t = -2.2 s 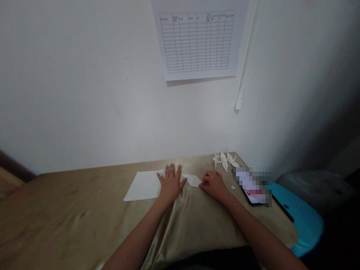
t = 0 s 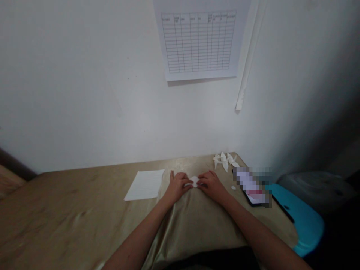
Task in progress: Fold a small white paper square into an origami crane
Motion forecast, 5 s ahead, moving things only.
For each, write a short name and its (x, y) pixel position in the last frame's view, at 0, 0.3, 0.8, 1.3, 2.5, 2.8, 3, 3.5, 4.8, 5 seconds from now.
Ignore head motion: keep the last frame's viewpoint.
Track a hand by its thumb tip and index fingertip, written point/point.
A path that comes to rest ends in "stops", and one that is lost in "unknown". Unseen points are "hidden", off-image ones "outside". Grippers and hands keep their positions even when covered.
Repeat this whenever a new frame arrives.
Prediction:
right hand: (199, 186)/(196, 186) (199, 186)/(197, 186) (199, 186)/(197, 186) (199, 182)/(200, 183) (198, 181)/(200, 181) stops

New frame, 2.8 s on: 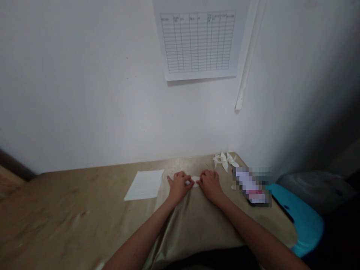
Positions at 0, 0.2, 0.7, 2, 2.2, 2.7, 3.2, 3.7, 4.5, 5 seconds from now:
right hand: (198, 181)/(200, 180) (198, 181)/(200, 179) (196, 182)/(200, 180) (198, 182)/(199, 180) (197, 183)/(199, 180) (202, 182)/(198, 180) (203, 183)/(197, 177) (203, 183)/(199, 178) (205, 180)/(200, 180) (205, 181)/(199, 180)

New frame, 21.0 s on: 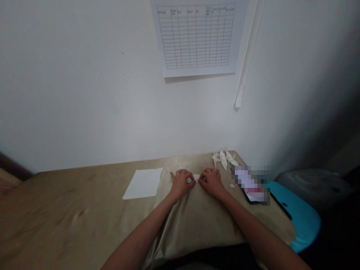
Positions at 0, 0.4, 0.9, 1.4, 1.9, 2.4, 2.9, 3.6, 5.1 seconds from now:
left hand: (194, 181)/(193, 181) (195, 182)/(194, 181) (194, 181)/(193, 180) (194, 182)/(194, 179) (191, 183)/(193, 179) (191, 182)/(193, 179) (188, 184)/(193, 179) (194, 181)/(193, 181) (188, 180)/(191, 173)

